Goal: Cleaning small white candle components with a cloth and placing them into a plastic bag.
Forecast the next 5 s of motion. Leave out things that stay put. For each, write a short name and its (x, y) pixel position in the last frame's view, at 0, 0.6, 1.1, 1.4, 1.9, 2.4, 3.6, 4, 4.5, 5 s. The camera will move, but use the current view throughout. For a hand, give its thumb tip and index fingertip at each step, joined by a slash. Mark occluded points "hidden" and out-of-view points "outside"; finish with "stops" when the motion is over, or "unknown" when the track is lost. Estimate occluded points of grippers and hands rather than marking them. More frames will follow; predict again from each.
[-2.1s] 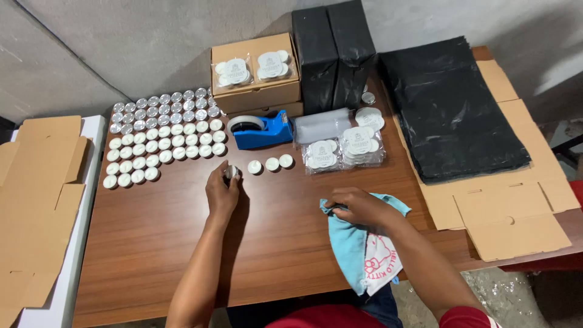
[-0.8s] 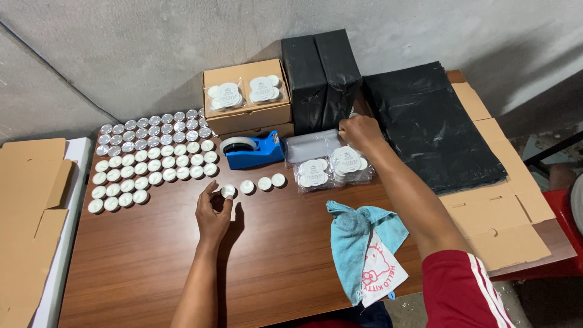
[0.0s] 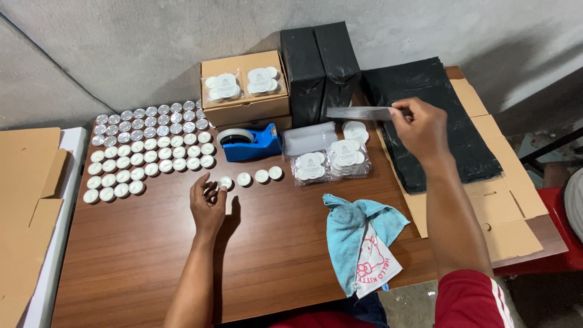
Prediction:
white tealight candle: (261, 176) (261, 176) (261, 176) (261, 176) (261, 176) (261, 176) (261, 176) (261, 176) (258, 180) (251, 205)
white tealight candle: (275, 172) (275, 172) (275, 172) (275, 172) (275, 172) (275, 172) (260, 191) (255, 215) (237, 224) (237, 224)
small clear plastic bag: (360, 113) (301, 229) (284, 228) (279, 229) (276, 220) (272, 218) (257, 213) (258, 213) (252, 215) (251, 215)
left hand: (224, 190)/(209, 175) (296, 220)/(298, 210) (272, 216)/(275, 218) (267, 216)/(271, 215) (281, 240)/(268, 201) (275, 236)/(262, 199) (265, 231)/(245, 195) (265, 231)/(246, 195) (259, 234)/(235, 201) (259, 234)/(237, 200)
right hand: (393, 110)/(394, 109) (319, 209)/(318, 209) (305, 215)/(304, 207) (296, 221)/(296, 217) (285, 211)/(280, 214) (278, 219)/(268, 209) (267, 195)/(266, 177) (274, 207)/(265, 186) (258, 188)/(251, 166) (258, 199)/(249, 181)

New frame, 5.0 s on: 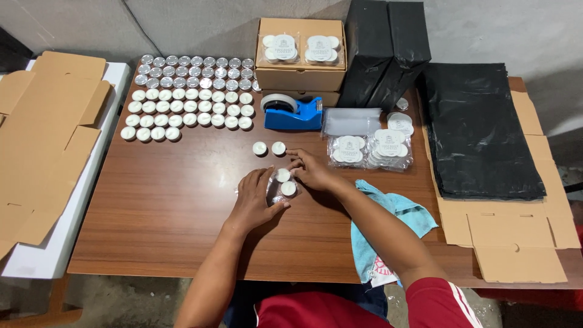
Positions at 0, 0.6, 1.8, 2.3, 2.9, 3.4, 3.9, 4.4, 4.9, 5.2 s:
white tealight candle: (260, 148) (260, 148) (291, 186) (303, 197) (300, 205) (299, 204) (315, 211) (312, 210) (318, 210) (318, 210)
white tealight candle: (279, 148) (284, 154) (281, 175) (300, 184) hidden hidden (301, 211) (296, 212) (301, 209) (301, 209)
white tealight candle: (283, 175) (266, 174) (267, 180) (287, 188) hidden hidden (297, 226) (296, 230) (298, 225) (298, 225)
white tealight candle: (289, 188) (289, 188) (277, 192) (291, 202) hidden hidden (314, 226) stops
small clear plastic bag: (281, 185) (270, 183) (278, 185) (299, 192) (305, 195) (306, 194) (306, 212) stops
left hand: (288, 205)/(273, 167) (276, 202)/(259, 165) (280, 208)/(267, 167) (301, 212)/(294, 173) (310, 214)/(305, 176) (316, 210)/(298, 173) (303, 196)/(282, 177) (294, 199)/(281, 187) (295, 197)/(289, 189) (293, 193)/(282, 183)
right hand: (291, 172)/(285, 152) (283, 163)/(285, 146) (296, 191)/(291, 176) (320, 176)/(313, 167) (321, 162)/(309, 165) (317, 179)/(317, 163) (320, 198)/(320, 199) (327, 192)/(325, 194) (399, 125)/(409, 121) (404, 125)/(423, 117)

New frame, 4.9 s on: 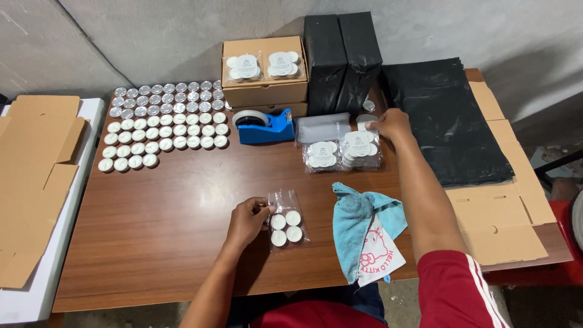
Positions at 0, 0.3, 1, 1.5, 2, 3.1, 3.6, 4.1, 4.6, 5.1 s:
white printed paper label: (367, 122) (367, 123) (395, 120) (297, 161) (282, 183) (288, 210) (287, 214) (287, 217) stops
left hand: (273, 208)/(267, 201) (270, 204)/(259, 196) (273, 223)/(259, 199) (280, 231)/(269, 209) (279, 231)/(270, 211) (280, 232)/(272, 213) (280, 233)/(271, 212) (279, 231)/(271, 212) stops
right hand: (369, 127)/(378, 122) (373, 126)/(390, 117) (400, 120)/(404, 113) (303, 154)/(299, 148) (288, 172)/(285, 170) (287, 195)/(287, 193) (286, 199)/(285, 196) (276, 179)/(282, 190) (282, 196)/(280, 192) (286, 202)/(277, 192)

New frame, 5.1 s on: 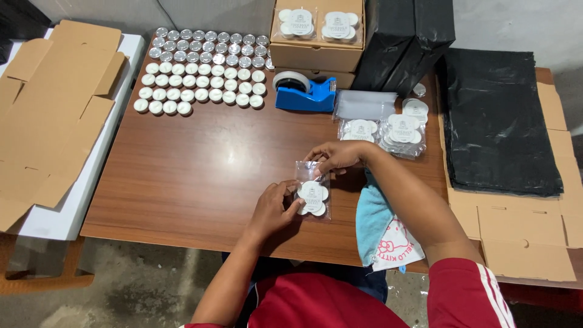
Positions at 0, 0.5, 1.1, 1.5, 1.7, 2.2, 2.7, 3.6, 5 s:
white tealight candle: (302, 208) (302, 208) (300, 203) (300, 194) (300, 189) (300, 178) stops
white tealight candle: (319, 210) (319, 210) (318, 206) (317, 195) (316, 190) (315, 177) stops
small clear plastic bag: (312, 191) (312, 194) (312, 191) (315, 175) (314, 168) (310, 185) stops
left hand: (302, 200)/(299, 183) (293, 184)/(287, 176) (298, 176)/(299, 173) (299, 165)/(300, 165) (299, 161)/(299, 160) (293, 194)/(290, 183) (297, 192)/(299, 173) (301, 190)/(301, 188) (301, 190)/(302, 188)
right hand: (314, 176)/(306, 164) (331, 179)/(331, 172) (331, 177)/(332, 176) (336, 168)/(338, 163) (332, 165)/(336, 161) (328, 192)/(327, 190) (330, 189)/(329, 187) (328, 84)/(326, 84) (343, 91)/(342, 78)

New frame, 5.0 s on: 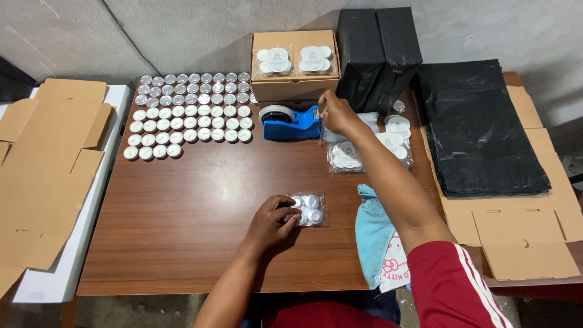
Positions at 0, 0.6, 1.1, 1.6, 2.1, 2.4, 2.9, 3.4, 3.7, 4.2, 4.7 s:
small clear plastic bag: (309, 210) (307, 209) (309, 210) (309, 211) (307, 210) (309, 200) (312, 191) (312, 192) (316, 190) (342, 151) (351, 150)
white printed paper label: hidden hidden hidden hidden hidden hidden (312, 191) (313, 192) (317, 189) (342, 150) (351, 149)
piece of clear tape: (321, 114) (323, 130) (306, 203) hidden hidden hidden hidden hidden hidden hidden hidden
left hand: (297, 216)/(298, 213) (297, 214)/(297, 212) (296, 214)/(297, 212) (296, 213)/(297, 211) (300, 226)/(300, 211) (303, 208)/(298, 197) (295, 188)/(296, 182) (301, 196)/(295, 182) (307, 192)/(302, 179) (332, 150)/(322, 141) (342, 152)/(330, 142)
right hand: (326, 114)/(323, 103) (330, 127)/(328, 124) (311, 203)/(308, 204) (303, 204)/(303, 199) (316, 230)/(310, 206) (322, 208)/(312, 195) (321, 192)/(322, 188) (320, 191)/(321, 192) (326, 196)/(326, 193) (336, 205)/(340, 211) (334, 207)/(338, 214)

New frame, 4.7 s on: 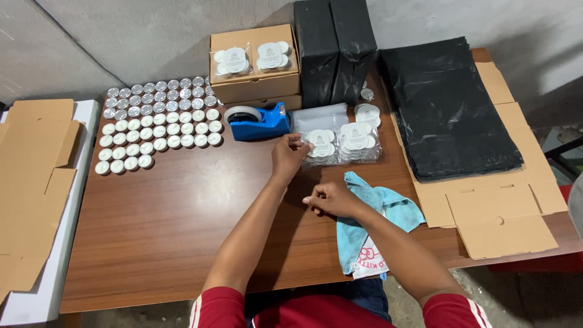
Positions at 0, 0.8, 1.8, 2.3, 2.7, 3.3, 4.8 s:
light blue Hello Kitty cloth: (372, 222) (366, 224) (361, 230) (359, 229) (355, 224) (355, 227) (367, 221)
white tealight candle: (145, 161) (145, 161) (155, 163) (198, 171) (232, 166) (243, 167) (243, 167)
left hand: (311, 145)/(300, 137) (276, 163)/(273, 156) (168, 168)/(162, 165) (205, 173)/(196, 170) (241, 171)/(227, 158) (252, 172)/(242, 161) (251, 171)/(242, 160)
right hand: (305, 201)/(310, 208) (349, 195)/(349, 183) (323, 219)/(324, 211) (323, 211)/(323, 206) (317, 200)/(317, 193) (318, 198)/(319, 206) (321, 216)/(322, 208)

